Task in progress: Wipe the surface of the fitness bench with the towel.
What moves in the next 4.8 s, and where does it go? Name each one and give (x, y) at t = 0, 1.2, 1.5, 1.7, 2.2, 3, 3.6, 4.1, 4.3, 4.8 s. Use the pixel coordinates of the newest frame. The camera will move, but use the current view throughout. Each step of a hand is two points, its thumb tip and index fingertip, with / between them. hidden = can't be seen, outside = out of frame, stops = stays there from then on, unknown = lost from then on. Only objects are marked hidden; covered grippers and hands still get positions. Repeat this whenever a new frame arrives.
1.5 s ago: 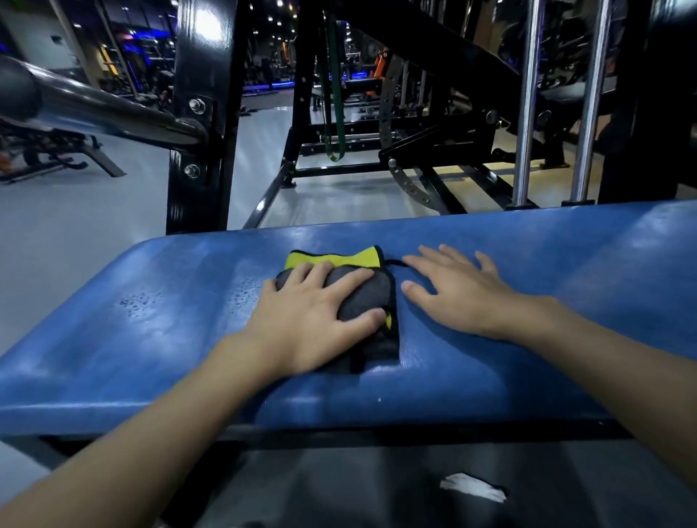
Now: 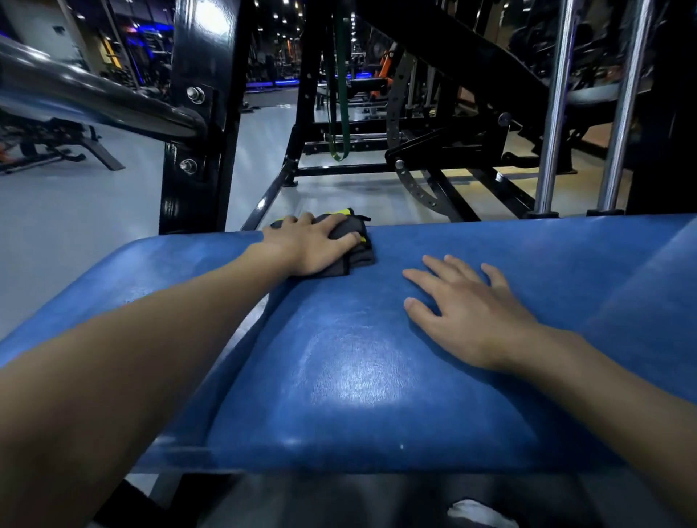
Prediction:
gray and yellow towel: (325, 244) (308, 242) (294, 266) (268, 335) (266, 303) (217, 371) (264, 248) (194, 361) (195, 353) (249, 246)
left hand: (358, 235)/(344, 217) (340, 232)/(329, 217) (336, 262)/(325, 238) (309, 346)/(306, 288) (300, 301)/(300, 263) (256, 389)/(268, 310) (292, 240)/(291, 221) (229, 381)/(250, 311) (228, 366)/(246, 294) (279, 241)/(273, 222)
right hand: (408, 295)/(404, 265) (392, 292)/(391, 262) (391, 290)/(390, 262) (394, 291)/(393, 264) (359, 302)/(363, 270) (360, 302)/(365, 271) (322, 306)/(329, 271) (324, 305)/(331, 269) (293, 300)/(301, 262) (286, 307)/(297, 269)

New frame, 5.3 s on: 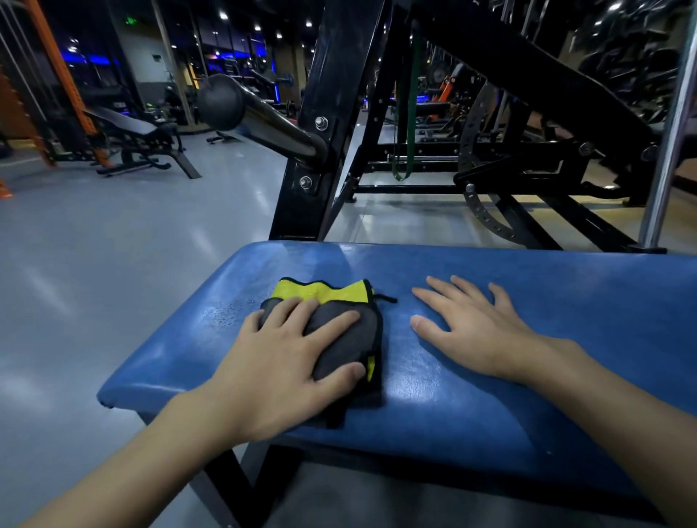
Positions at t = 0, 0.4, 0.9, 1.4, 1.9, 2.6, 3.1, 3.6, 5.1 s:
gray and yellow towel: (322, 344) (336, 284) (324, 283) (302, 322) (312, 266) (293, 285) (279, 292) (260, 296) (277, 256)
left hand: (362, 362)/(358, 305) (365, 284)/(361, 260) (358, 288)/(351, 260) (334, 323)/(335, 284) (342, 268)/(334, 246) (320, 279)/(320, 258) (310, 290)/(307, 266) (286, 288)/(288, 262) (302, 241)/(298, 229)
right hand: (413, 314)/(414, 285) (405, 310)/(410, 277) (406, 309)/(409, 278) (382, 302)/(387, 271) (380, 304)/(382, 276) (358, 308)/(360, 277) (360, 307)/(361, 278) (332, 310)/(336, 281) (344, 311)/(343, 286)

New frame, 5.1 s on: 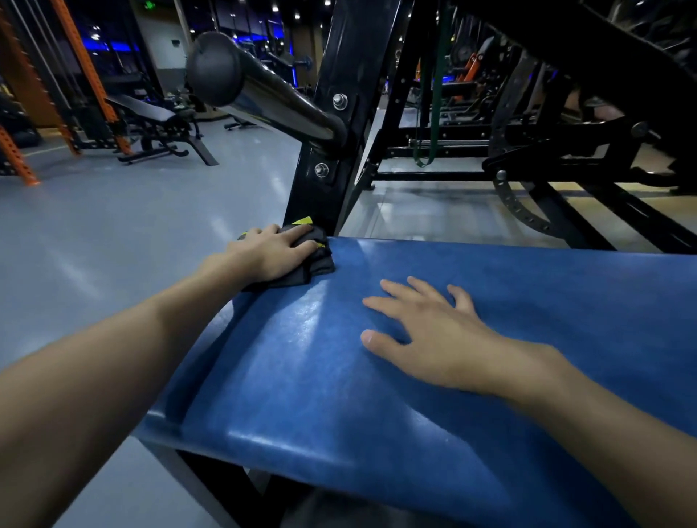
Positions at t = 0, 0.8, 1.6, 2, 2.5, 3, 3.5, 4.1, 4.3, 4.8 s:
gray and yellow towel: (289, 254) (387, 268) (532, 278) (641, 287) (689, 299) outside outside outside outside outside
left hand: (316, 238)/(312, 223) (427, 258)/(408, 237) (585, 276)/(556, 246) outside/(667, 253) (654, 293)/(607, 272) (687, 311)/(635, 284) outside/(658, 294) outside outside outside
right hand: (365, 325)/(363, 292) (527, 303)/(508, 275) outside outside (669, 253)/(630, 237) outside/(668, 245) outside/(681, 252) outside outside outside

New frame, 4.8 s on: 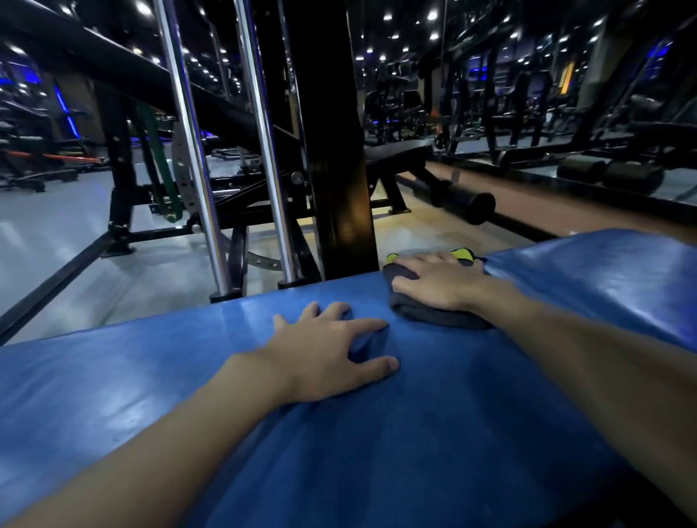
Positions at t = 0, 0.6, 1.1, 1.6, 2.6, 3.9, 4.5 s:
gray and yellow towel: (436, 290) (507, 295) (457, 303) (424, 315) (215, 370) outside outside
left hand: (396, 363)/(385, 322) (406, 362)/(392, 316) (369, 357)/(353, 319) (251, 381)/(248, 339) outside/(33, 404) outside unknown
right hand: (393, 278)/(390, 255) (458, 274)/(463, 251) (411, 298)/(422, 273) (385, 306)/(400, 274) (157, 371)/(204, 323) outside outside

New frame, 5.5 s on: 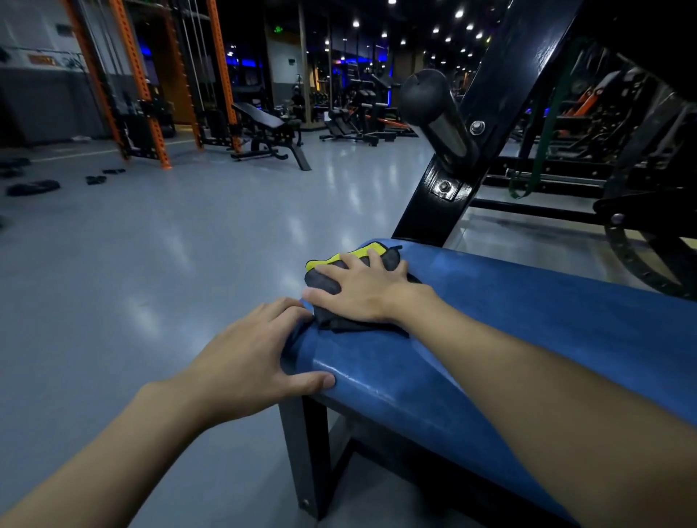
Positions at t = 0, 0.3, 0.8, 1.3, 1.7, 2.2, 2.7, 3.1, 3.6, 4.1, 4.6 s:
gray and yellow towel: (357, 287) (371, 292) (450, 311) (566, 345) (585, 349) outside outside outside hidden hidden hidden
left hand: (334, 379)/(319, 324) (345, 376)/(327, 330) (405, 369)/(377, 327) (507, 404)/(455, 351) (568, 426)/(501, 360) outside/(602, 387) outside unknown
right hand: (304, 290)/(314, 265) (333, 295)/(331, 269) (414, 311)/(404, 279) (527, 343)/(512, 301) (543, 349)/(528, 303) (665, 375)/(631, 321) outside outside unknown

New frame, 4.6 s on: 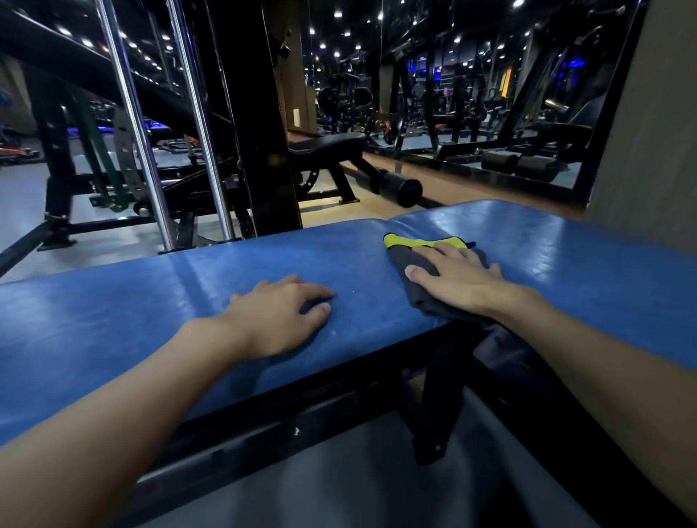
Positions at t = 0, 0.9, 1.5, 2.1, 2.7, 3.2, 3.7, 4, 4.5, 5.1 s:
gray and yellow towel: (438, 277) (324, 311) (216, 344) (182, 360) (81, 378) outside outside outside outside outside
left hand: (330, 304)/(334, 289) (210, 350)/(215, 322) (174, 318)/(184, 288) (237, 343)/(231, 305) (121, 348)/(148, 309) outside/(42, 339) outside outside outside outside
right hand: (410, 265)/(415, 245) (280, 311)/(294, 281) (243, 289)/(250, 275) (287, 313)/(282, 298) (174, 323)/(178, 319) (84, 351)/(104, 342) outside/(17, 365) outside outside outside

